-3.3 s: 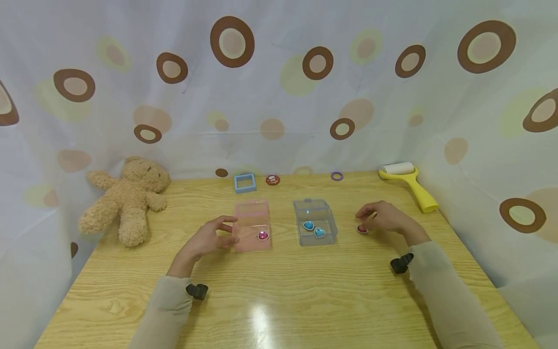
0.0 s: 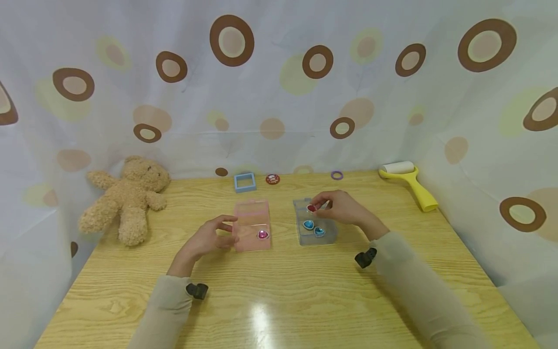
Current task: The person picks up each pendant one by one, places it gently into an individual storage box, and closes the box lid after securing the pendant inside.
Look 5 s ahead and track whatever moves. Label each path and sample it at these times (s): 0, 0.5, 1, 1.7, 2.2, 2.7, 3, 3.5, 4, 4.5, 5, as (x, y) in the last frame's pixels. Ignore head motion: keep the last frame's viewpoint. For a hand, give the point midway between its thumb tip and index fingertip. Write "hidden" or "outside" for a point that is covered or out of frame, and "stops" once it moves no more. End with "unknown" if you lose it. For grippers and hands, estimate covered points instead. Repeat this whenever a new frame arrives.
pink gem pendant: (311, 208) (292, 211) (273, 217) (257, 229) (253, 232) (254, 234) (252, 241) stops
right hand: (317, 209) (298, 211) (279, 216) (265, 228) (262, 230) (262, 231) (264, 230) (266, 224) (272, 209) (272, 206) (271, 204)

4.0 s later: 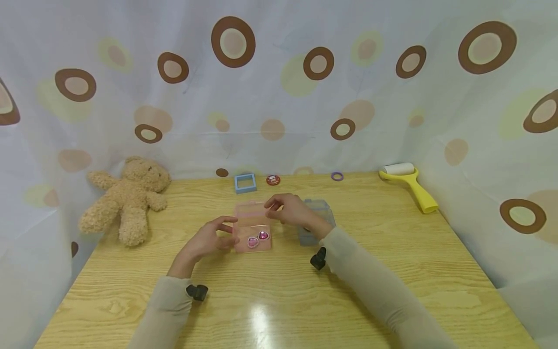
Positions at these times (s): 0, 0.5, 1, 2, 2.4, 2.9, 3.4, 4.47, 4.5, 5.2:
right hand: (273, 210) (272, 207) (272, 205) (273, 196) (273, 194) (273, 203) (272, 219) (272, 226) (273, 225) (292, 209)

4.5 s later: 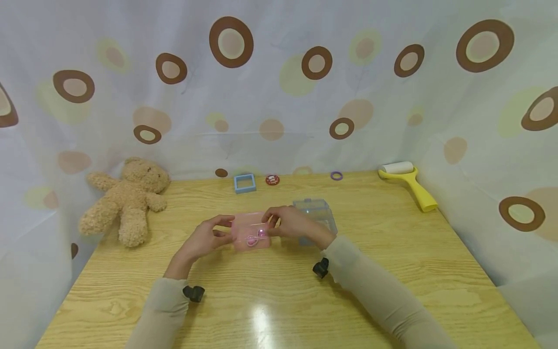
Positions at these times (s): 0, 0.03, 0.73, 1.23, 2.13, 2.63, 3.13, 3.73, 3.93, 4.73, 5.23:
left hand: (243, 225) (243, 225) (246, 217) (268, 215) (303, 222) stops
right hand: (272, 225) (272, 225) (292, 209) (311, 201) (329, 197) (330, 198) (330, 200) (332, 188) (332, 188) (336, 197) (335, 210)

